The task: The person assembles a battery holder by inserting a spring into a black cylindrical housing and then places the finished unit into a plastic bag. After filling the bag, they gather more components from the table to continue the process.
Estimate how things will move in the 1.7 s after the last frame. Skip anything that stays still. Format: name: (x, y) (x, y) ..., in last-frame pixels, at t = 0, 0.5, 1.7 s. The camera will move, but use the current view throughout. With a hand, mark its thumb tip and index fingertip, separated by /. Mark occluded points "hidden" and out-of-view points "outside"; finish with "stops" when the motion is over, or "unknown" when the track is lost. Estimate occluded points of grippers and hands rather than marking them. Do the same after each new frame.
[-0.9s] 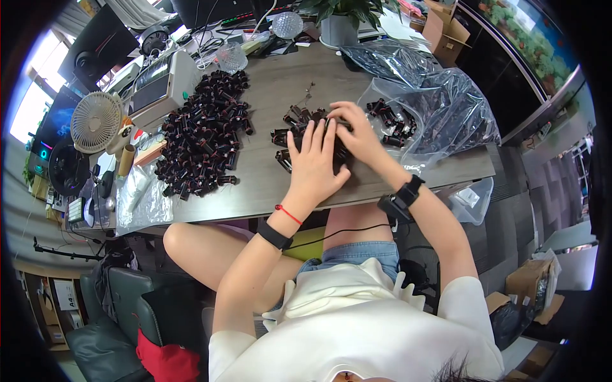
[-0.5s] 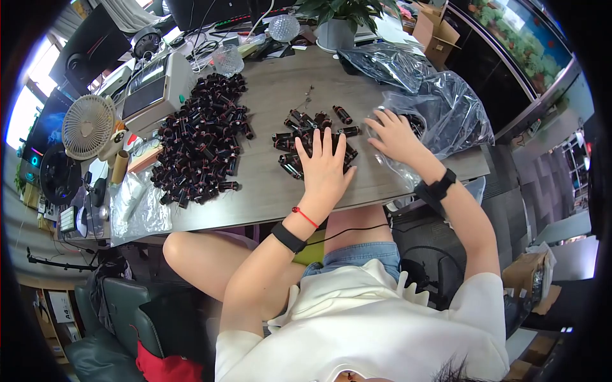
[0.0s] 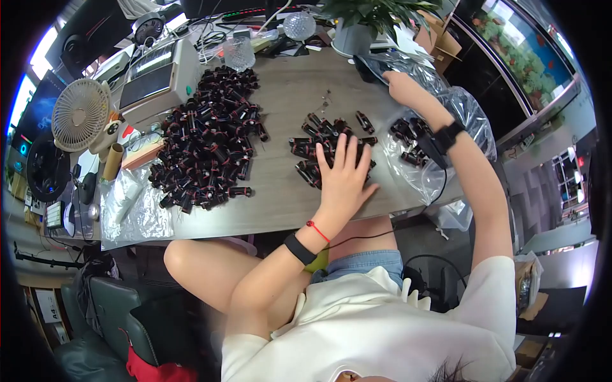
right hand: (388, 85)/(381, 76) (401, 79)/(403, 66) (389, 80)/(394, 73)

